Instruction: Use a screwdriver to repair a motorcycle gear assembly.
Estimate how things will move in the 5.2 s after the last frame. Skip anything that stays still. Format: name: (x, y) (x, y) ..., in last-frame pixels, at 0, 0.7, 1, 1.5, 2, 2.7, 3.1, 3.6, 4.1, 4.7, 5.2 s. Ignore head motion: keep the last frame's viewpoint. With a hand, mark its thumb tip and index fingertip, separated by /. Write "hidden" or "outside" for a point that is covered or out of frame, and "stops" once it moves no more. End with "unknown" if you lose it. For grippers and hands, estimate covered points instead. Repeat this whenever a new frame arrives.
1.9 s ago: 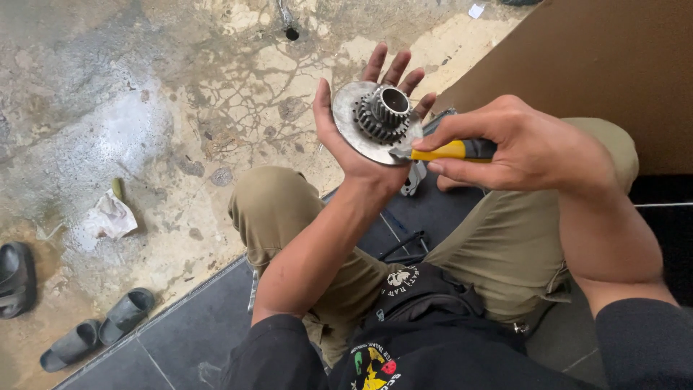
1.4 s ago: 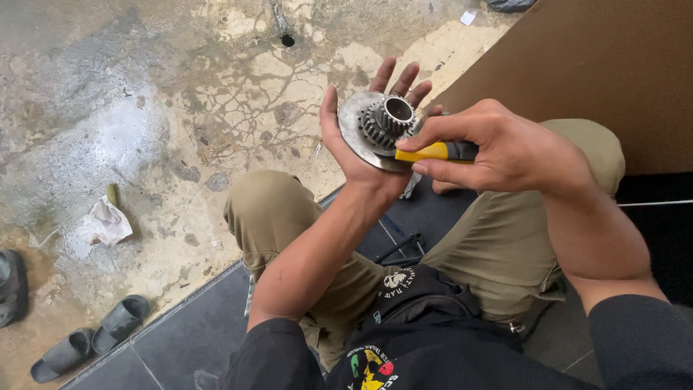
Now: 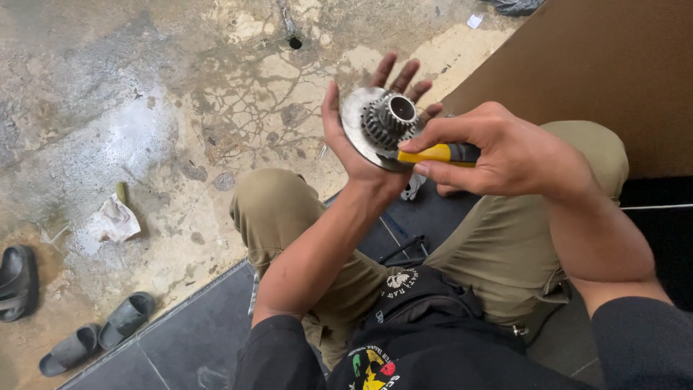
metal gear with round flange: (386, 126) (381, 123) (384, 125) (378, 123) (379, 122) (377, 121) (374, 119) (385, 126) (373, 120) (377, 120) (373, 101)
yellow and black utility knife: (441, 153) (440, 152) (438, 151) (442, 151) (444, 152) (442, 150) (444, 150) (439, 151) (446, 150) (440, 150) (435, 130)
left hand: (333, 82)/(396, 55) (329, 82)/(389, 57) (334, 84)/(396, 60) (325, 84)/(383, 58) (325, 81)/(385, 53) (324, 82)/(385, 54) (321, 82)/(378, 52) (333, 85)/(392, 61) (319, 83)/(378, 53) (324, 82)/(379, 53) (319, 69)/(368, 30)
right hand: (420, 176)/(404, 156) (418, 175)/(404, 151) (418, 174)/(402, 150) (423, 175)/(407, 149) (424, 176)/(406, 151) (420, 172)/(404, 148) (423, 172)/(405, 151) (417, 173)/(401, 149) (427, 174)/(409, 153) (419, 170)/(401, 149) (413, 152)/(397, 130)

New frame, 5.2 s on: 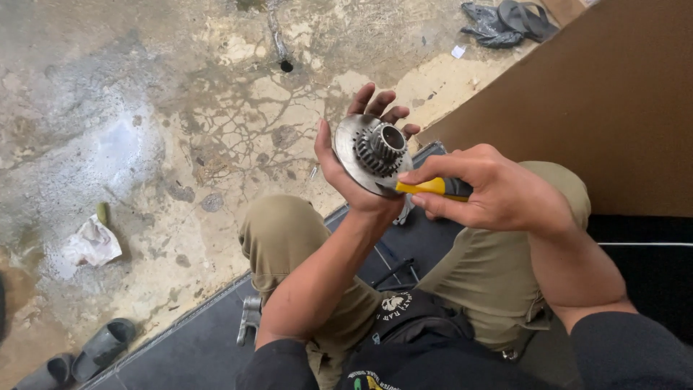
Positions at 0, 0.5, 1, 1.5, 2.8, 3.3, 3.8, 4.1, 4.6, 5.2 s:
metal gear with round flange: (376, 153) (380, 141) (376, 133) (376, 134) (376, 142) (377, 142) (376, 145) (381, 149) (377, 149) (375, 149)
yellow and black utility knife: (436, 186) (433, 168) (435, 167) (430, 166) (430, 175) (437, 179) (433, 182) (430, 180) (439, 182) (438, 182)
left hand: (325, 122)/(372, 89) (329, 109)/(380, 77) (327, 104)/(375, 69) (325, 104)/(377, 70) (325, 109)/(378, 77) (327, 105)/(382, 77) (326, 107)/(382, 82) (333, 108)/(391, 88) (329, 113)/(385, 90) (324, 113)/(381, 87)
right hand: (415, 205)/(400, 184) (414, 182)/(399, 163) (418, 181)/(400, 163) (406, 180)/(391, 160) (411, 189)/(397, 167) (419, 194)/(404, 170) (413, 198)/(402, 175) (410, 196)/(396, 174) (421, 199)/(404, 177) (419, 199)/(401, 180)

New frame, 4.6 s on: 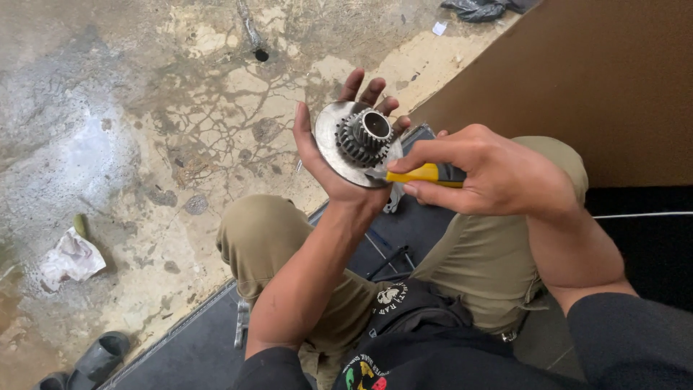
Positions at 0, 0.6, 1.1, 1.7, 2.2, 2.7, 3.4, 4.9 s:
yellow and black utility knife: (429, 173) (428, 174) (419, 178) (417, 180) (425, 181) (419, 185) (422, 181) (415, 191)
left hand: (303, 105)/(362, 75) (297, 106)/(358, 72) (300, 112)/(362, 79) (301, 114)/(361, 82) (287, 114)/(349, 77) (306, 119)/(366, 87) (304, 113)/(365, 87) (299, 112)/(356, 84)
right hand: (410, 194)/(391, 171) (408, 194)/(388, 175) (396, 196)/(378, 174) (394, 198)/(376, 178) (404, 199)/(385, 179) (399, 202)/(380, 180) (402, 202)/(383, 179) (394, 208)/(378, 184)

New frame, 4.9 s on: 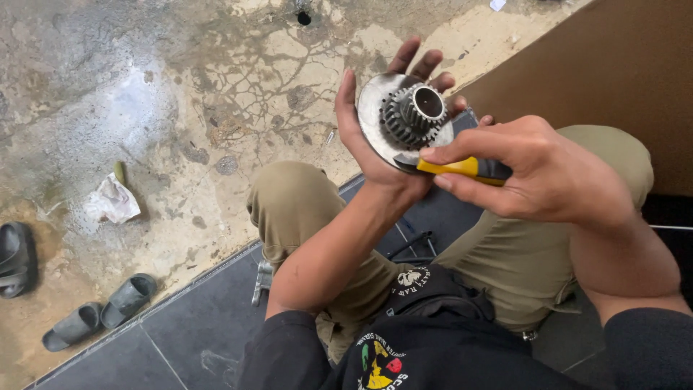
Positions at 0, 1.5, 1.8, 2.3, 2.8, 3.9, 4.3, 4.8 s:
metal gear with round flange: (407, 121) (408, 120) (411, 123) (428, 124) (422, 114) (382, 154) (378, 165) (374, 180)
yellow and black utility knife: (468, 167) (489, 166) (492, 163) (490, 161) (502, 154) (469, 208) (463, 222) (466, 246)
left hand: (352, 70)/(420, 43) (355, 71)/(422, 49) (358, 73)/(427, 50) (377, 69)/(448, 51) (372, 64)/(439, 44) (323, 119)/(389, 86) (315, 129)/(382, 94) (313, 145)/(379, 111)
right hand: (441, 183)/(427, 156) (462, 188)/(449, 162) (464, 188)/(448, 157) (467, 178)/(449, 155) (474, 179)/(456, 152) (444, 221)/(433, 211) (435, 237)/(427, 216) (440, 262)/(431, 244)

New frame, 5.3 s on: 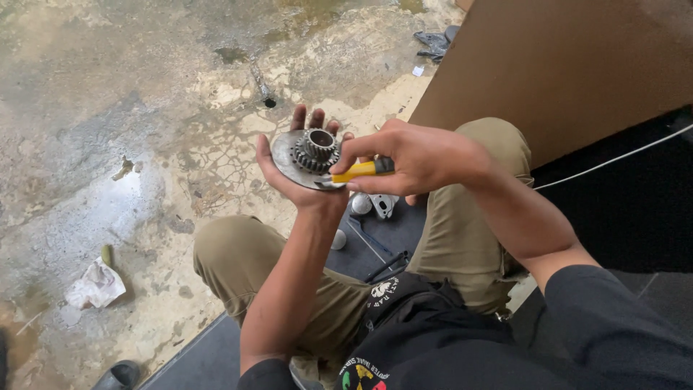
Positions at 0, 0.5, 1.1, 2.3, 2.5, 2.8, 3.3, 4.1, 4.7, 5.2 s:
metal gear with round flange: (310, 157) (308, 146) (313, 119) (320, 101) (327, 100) (327, 100) (327, 102) (328, 105) (325, 103) (331, 106)
yellow and black utility knife: (367, 168) (345, 153) (354, 129) (378, 126) (377, 121) (383, 121) (391, 125) (388, 120) (392, 122) (388, 126)
left hand: (259, 136)/(303, 108) (260, 125)/(303, 97) (262, 100)/(301, 63) (270, 83)/(304, 46) (281, 83)/(313, 46) (278, 82)/(312, 47) (277, 83)/(313, 49) (280, 88)/(317, 55) (275, 85)/(312, 51) (282, 88)/(317, 51)
right hand: (351, 181)/(342, 180) (330, 172)/(321, 160) (337, 144)/(326, 134) (363, 146)/(348, 126) (363, 141)/(347, 118) (368, 141)/(353, 122) (377, 144)/(365, 127) (374, 139)/(360, 124) (377, 143)/(363, 127) (374, 146)/(361, 127)

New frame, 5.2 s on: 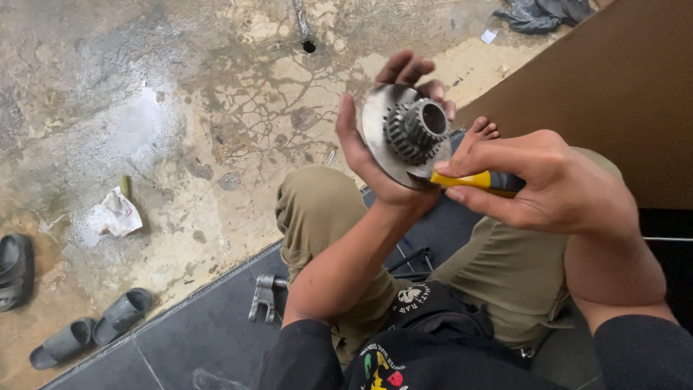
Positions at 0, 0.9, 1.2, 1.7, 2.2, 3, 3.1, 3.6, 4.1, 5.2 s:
metal gear with round flange: (408, 134) (414, 131) (420, 134) (420, 135) (418, 144) (422, 153) (413, 152) (414, 156) (410, 149) (396, 129)
yellow and black utility knife: (481, 180) (498, 176) (497, 177) (500, 177) (482, 182) (479, 188) (483, 192) (478, 190) (480, 184) (482, 161)
left hand: (347, 96)/(409, 56) (359, 84)/(424, 65) (366, 85)/(434, 67) (370, 86)/(431, 68) (362, 112)/(412, 72) (372, 151)/(405, 92) (359, 149)/(395, 89) (370, 163)/(396, 96) (352, 145)/(388, 88) (335, 97)/(401, 68)
right hand: (452, 199)/(442, 171) (472, 199)/(463, 167) (469, 198)/(460, 174) (474, 198)/(462, 173) (457, 200)/(451, 174) (450, 199)/(444, 173) (454, 206)/(452, 179) (450, 201)/(444, 175) (450, 204)/(439, 175) (458, 177)/(445, 159)

